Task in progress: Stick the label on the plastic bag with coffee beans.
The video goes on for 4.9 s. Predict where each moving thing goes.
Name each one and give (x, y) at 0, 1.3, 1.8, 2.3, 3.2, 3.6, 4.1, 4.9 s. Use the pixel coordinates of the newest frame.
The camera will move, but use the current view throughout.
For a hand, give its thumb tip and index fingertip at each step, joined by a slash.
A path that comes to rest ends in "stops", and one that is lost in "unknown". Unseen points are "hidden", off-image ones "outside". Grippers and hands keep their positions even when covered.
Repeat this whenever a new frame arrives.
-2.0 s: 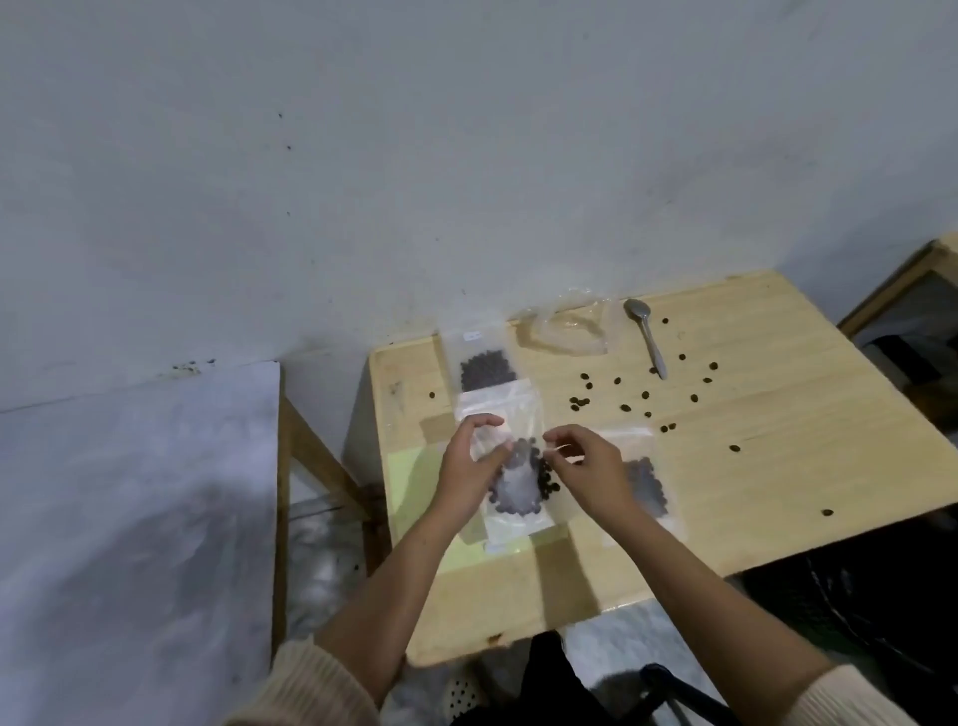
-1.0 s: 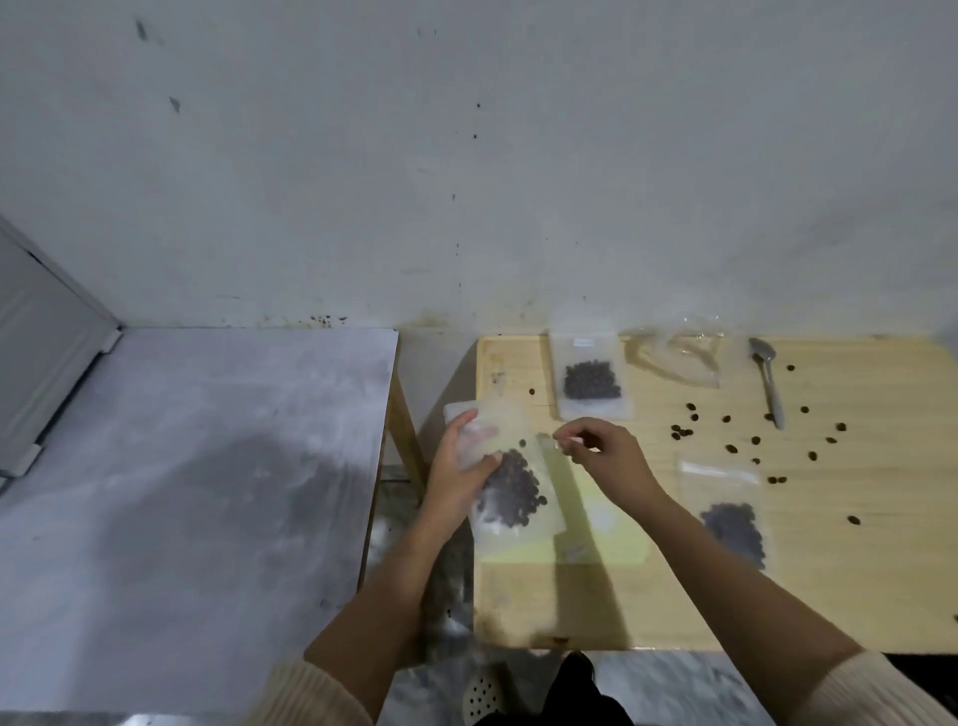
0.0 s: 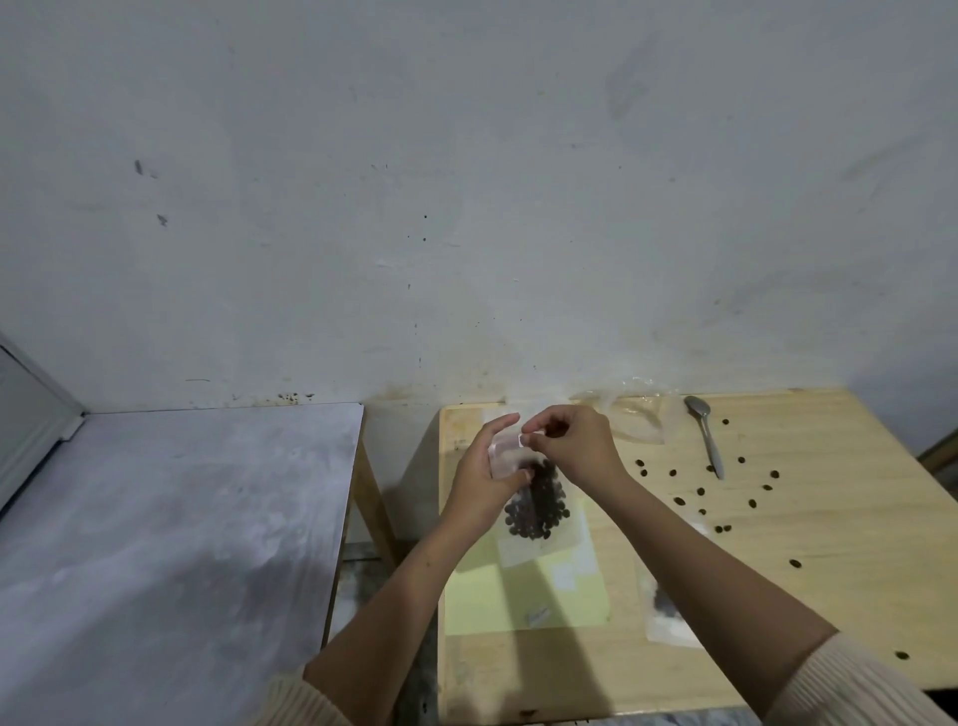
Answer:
clear zip bag of coffee beans: (534, 495) (564, 432) (555, 422) (561, 415) (555, 430) stops
clear zip bag of coffee beans: (669, 599) (669, 599) (669, 599) (669, 599) (673, 565) (554, 524) (459, 543) (474, 507)
small white sticker label: (522, 439) (543, 413) (538, 406) stops
small white sticker label: (539, 615) (539, 615) (539, 615) (539, 615) (539, 615) (539, 615) (534, 616) (481, 450)
left hand: (528, 472)/(521, 418) (533, 403)/(526, 390) (534, 431)/(515, 412) (552, 427)/(542, 412) (657, 560)/(652, 535) (540, 500)/(534, 476) (436, 525)/(427, 501) (460, 461)/(463, 446)
right hand: (522, 438)/(525, 434) (586, 443)/(590, 419) (569, 435)/(562, 415) (584, 441)/(585, 420) (692, 577)/(704, 556) (578, 531)/(583, 510) (535, 622)/(526, 615) (491, 456)/(482, 449)

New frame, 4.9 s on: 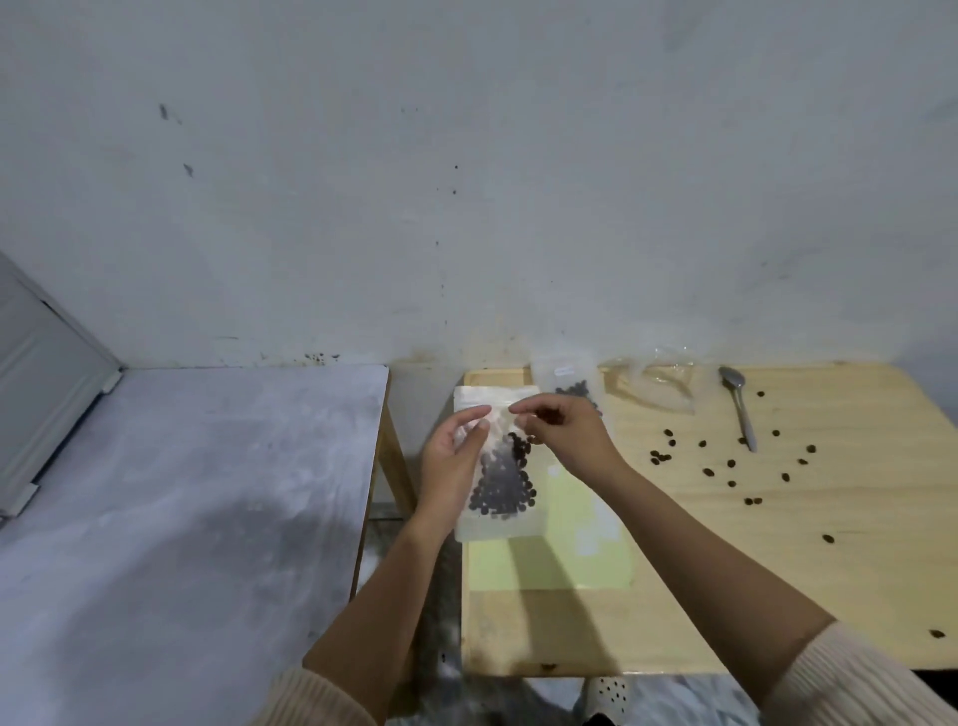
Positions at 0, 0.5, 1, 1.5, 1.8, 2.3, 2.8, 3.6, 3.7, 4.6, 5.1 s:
clear zip bag of coffee beans: (501, 469) (535, 430) (552, 434) (566, 425) (584, 396) (581, 374) (566, 382) (563, 374) (563, 374) (570, 360) (576, 385)
small white sticker label: (509, 412) (528, 369) (539, 370) (547, 374) (574, 352) (575, 326) (564, 337) (558, 326) (559, 326) (550, 324) (567, 347)
left hand: (488, 423)/(492, 407) (519, 386)/(521, 358) (532, 388)/(537, 361) (542, 374)/(540, 356) (573, 349)/(569, 335) (562, 325)/(567, 312) (554, 334)/(551, 323) (550, 330)/(549, 318) (549, 331)/(548, 319) (550, 323)/(541, 313) (548, 344)/(550, 332)
right hand: (519, 418)/(510, 411) (532, 373)/(538, 364) (546, 373)/(552, 366) (553, 371)/(595, 342) (580, 351)/(607, 320) (585, 332)/(581, 317) (574, 334)/(570, 335) (564, 327)/(565, 324) (563, 328)/(565, 325) (556, 318)/(580, 305) (595, 358)/(604, 344)

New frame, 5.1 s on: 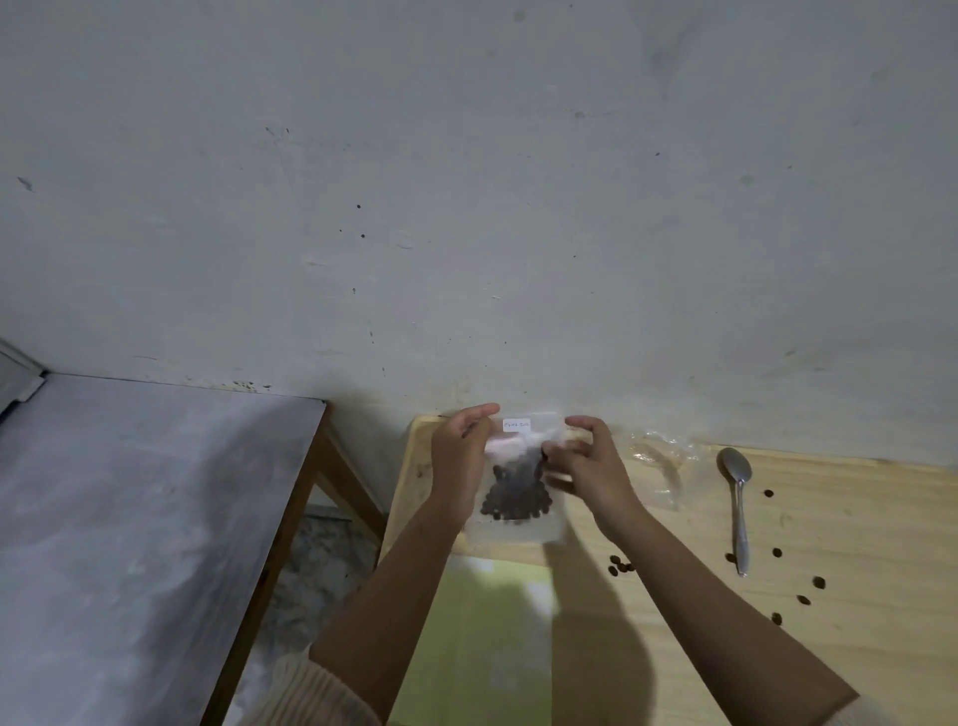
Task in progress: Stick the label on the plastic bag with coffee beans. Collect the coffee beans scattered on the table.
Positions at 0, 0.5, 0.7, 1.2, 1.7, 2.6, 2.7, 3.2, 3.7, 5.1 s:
dark coffee bean: hidden hidden hidden hidden (445, 495) (423, 526) (426, 524) hidden hidden hidden
left hand: (490, 422)/(497, 404) (520, 455)/(499, 416) (521, 455)/(494, 419) (516, 461)/(497, 431) (409, 571)/(381, 533) (403, 605)/(381, 550) (403, 604)/(379, 549) (436, 621)/(429, 586) (588, 634)/(572, 591) (590, 610)/(562, 564)
right hand: (548, 448)/(564, 427) (552, 466)/(555, 455) (546, 470)/(554, 451) (549, 476)/(557, 461) (434, 528)/(428, 502) (429, 532)/(422, 525) (433, 532)/(424, 524) (502, 549)/(498, 542) (642, 574)/(637, 562) (612, 565)/(617, 573)

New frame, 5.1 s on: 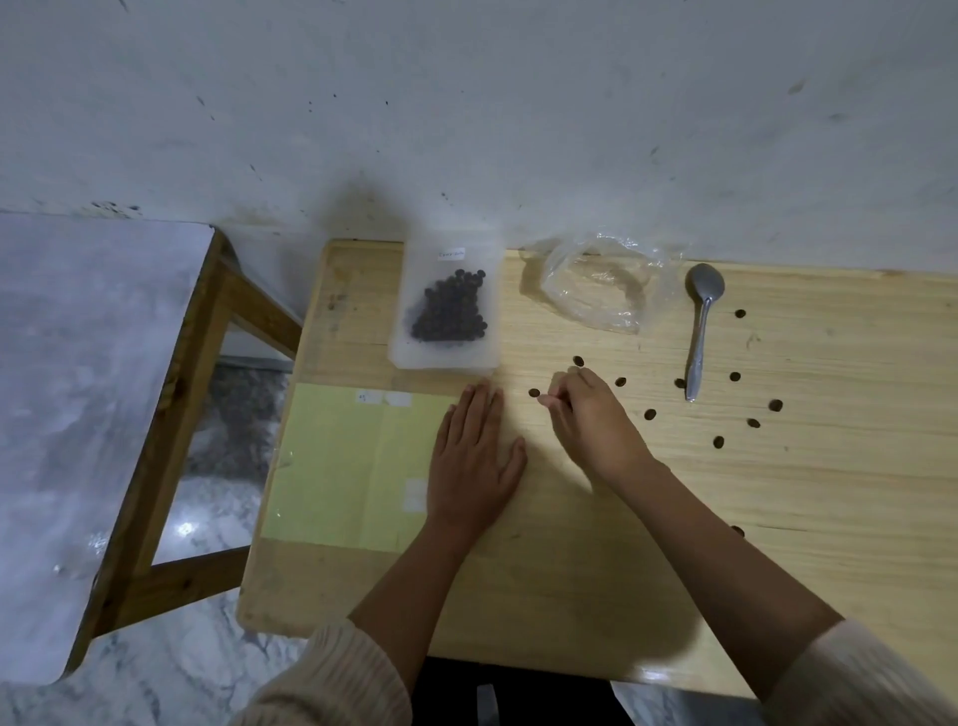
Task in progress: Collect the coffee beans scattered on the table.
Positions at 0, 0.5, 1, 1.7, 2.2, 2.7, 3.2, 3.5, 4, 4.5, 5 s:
handful of dark coffee beans: (563, 395) (593, 389) (583, 381) (586, 385) (596, 401) (599, 398) (635, 393) (610, 372) (598, 371) (632, 337) (616, 348)
left hand: (515, 439)/(492, 396) (516, 438)/(492, 395) (516, 439)/(493, 394) (516, 440)/(490, 396) (513, 440)/(496, 398) (517, 441)/(506, 401) (541, 434)/(521, 396) (543, 430)/(518, 388) stops
right hand: (545, 394)/(550, 403) (586, 371)/(572, 382) (546, 377)/(552, 391) (572, 371)/(569, 385) (575, 397)/(574, 402) (580, 392)/(580, 396) (631, 382)/(630, 379) (572, 386)/(580, 373) (563, 376)/(571, 361) (608, 321)/(610, 335) (574, 354)/(573, 347)

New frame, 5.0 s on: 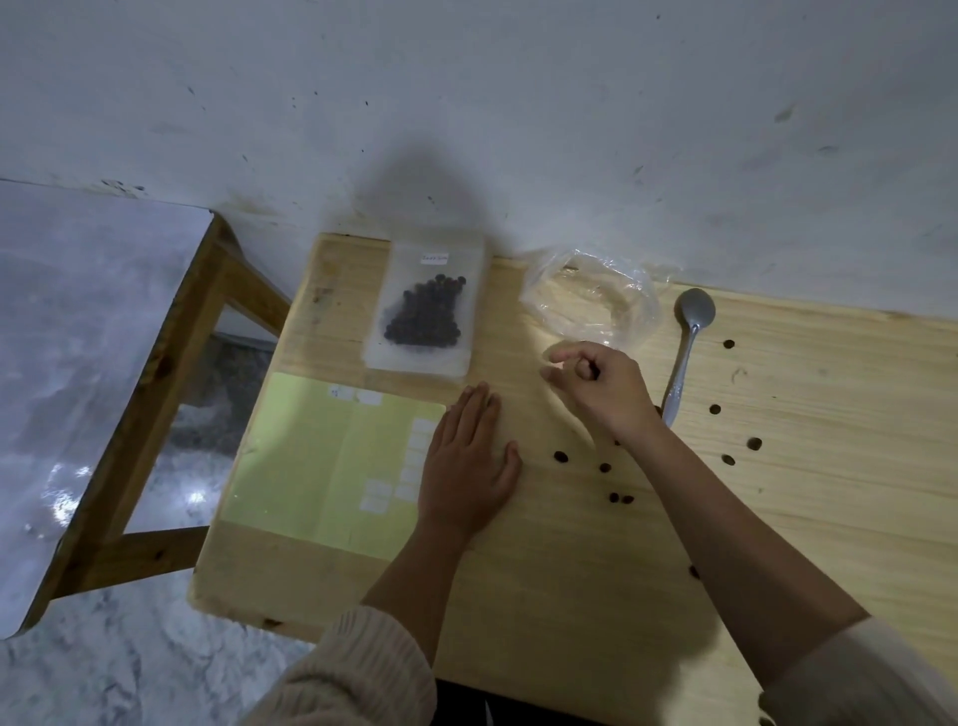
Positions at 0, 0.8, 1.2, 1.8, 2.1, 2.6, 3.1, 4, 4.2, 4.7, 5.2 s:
handful of dark coffee beans: (590, 368) (624, 390) (621, 438) (611, 473) (623, 473) (589, 467) (666, 478) (662, 448) (653, 420) (608, 401) (673, 492)
left hand: (511, 443)/(492, 397) (509, 446)/(493, 400) (507, 445)/(491, 402) (507, 444)/(493, 402) (506, 442)/(493, 401) (508, 443)/(494, 402) (508, 445)/(492, 401) (536, 450)/(513, 407) (536, 450)/(513, 407) (538, 445)/(514, 396) (538, 452)/(515, 407)
right hand: (547, 370)/(547, 363) (603, 368)/(590, 373) (603, 421)/(592, 429) (614, 451)/(599, 449) (590, 448)/(582, 462) (567, 449)/(564, 459) (669, 467)/(638, 480) (659, 431)/(657, 442) (611, 401)/(617, 424) (584, 395)/(585, 408) (673, 480)/(667, 480)

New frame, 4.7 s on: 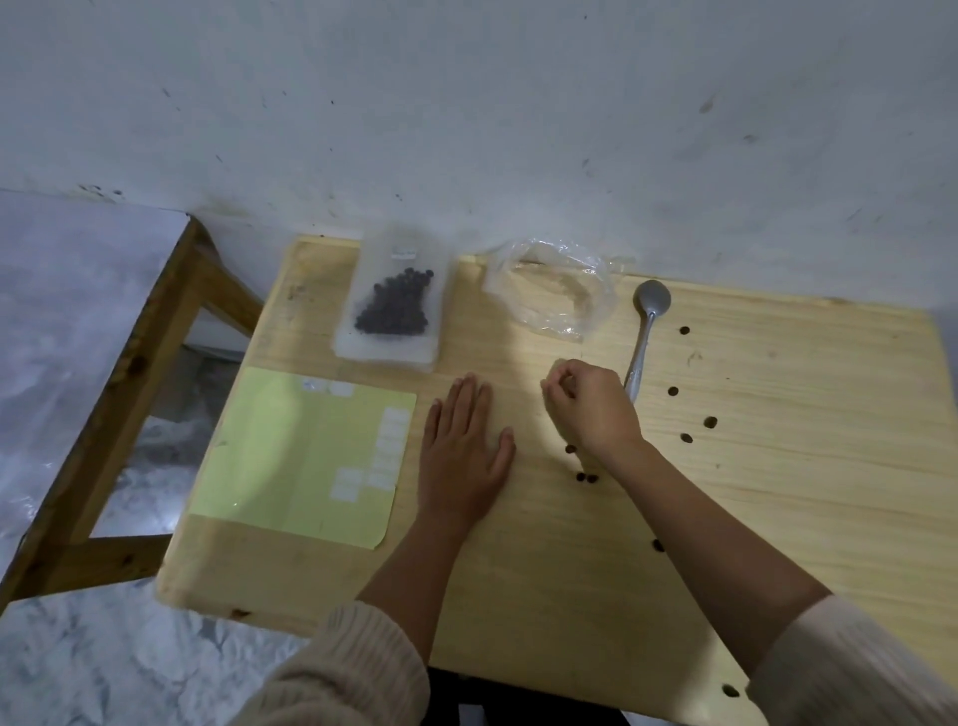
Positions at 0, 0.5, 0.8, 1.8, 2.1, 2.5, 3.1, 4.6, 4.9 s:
handful of dark coffee beans: (570, 385) (630, 465) (612, 467) (652, 465) (658, 490) (711, 462) (664, 453) (569, 548) (560, 543)
left hand: (505, 429)/(483, 384) (505, 436)/(484, 395) (517, 481)/(508, 432) (517, 482)/(506, 427) (521, 475)/(507, 434) (533, 458)/(518, 423) (536, 466)/(521, 419) (477, 529)/(488, 475) (477, 529)/(490, 476)
right hand: (547, 380)/(549, 392) (631, 455)/(624, 453) (574, 452)/(583, 465) (638, 435)/(618, 458) (656, 463)/(644, 466) (682, 430)/(700, 475) (653, 444)/(661, 472) (519, 531)/(534, 508) (526, 528)/(530, 541)

